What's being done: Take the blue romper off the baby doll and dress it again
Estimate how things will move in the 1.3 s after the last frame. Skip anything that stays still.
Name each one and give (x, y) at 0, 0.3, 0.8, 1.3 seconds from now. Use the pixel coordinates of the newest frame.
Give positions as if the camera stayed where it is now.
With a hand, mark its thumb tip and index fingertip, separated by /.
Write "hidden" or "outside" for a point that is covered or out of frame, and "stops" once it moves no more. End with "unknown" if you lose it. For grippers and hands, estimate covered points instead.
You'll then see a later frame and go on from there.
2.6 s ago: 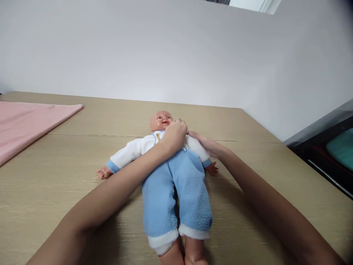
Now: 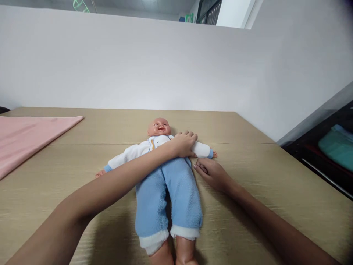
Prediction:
baby doll in white outfit: (164, 160) (162, 159) (162, 158) (143, 152)
blue fleece romper: (167, 184) (164, 185) (161, 184) (144, 186)
left hand: (194, 155)/(196, 142) (191, 157)/(194, 144) (181, 136)/(183, 122) (125, 122)/(119, 119)
right hand: (195, 165)/(203, 173) (195, 167)/(203, 174) (195, 167)/(202, 174) (186, 169)/(185, 169)

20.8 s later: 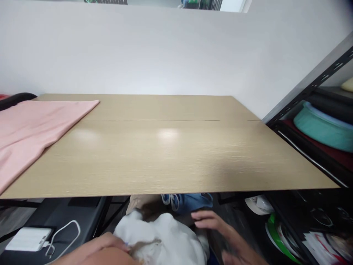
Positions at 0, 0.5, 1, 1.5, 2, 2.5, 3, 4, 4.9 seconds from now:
baby doll in white outfit: hidden (176, 240) (171, 198) (168, 162) (168, 143) (170, 138) (170, 136) (170, 135) (167, 130)
right hand: (210, 255)/(193, 232) (201, 249)/(185, 240) (203, 198)/(187, 164) (184, 139)/(179, 145) (189, 127)/(186, 131) (188, 131)/(191, 130) stops

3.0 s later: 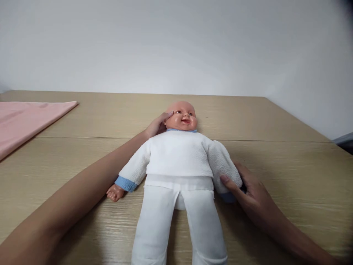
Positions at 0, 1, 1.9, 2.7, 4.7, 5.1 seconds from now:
baby doll in white outfit: (180, 169) (179, 168) (179, 178) stops

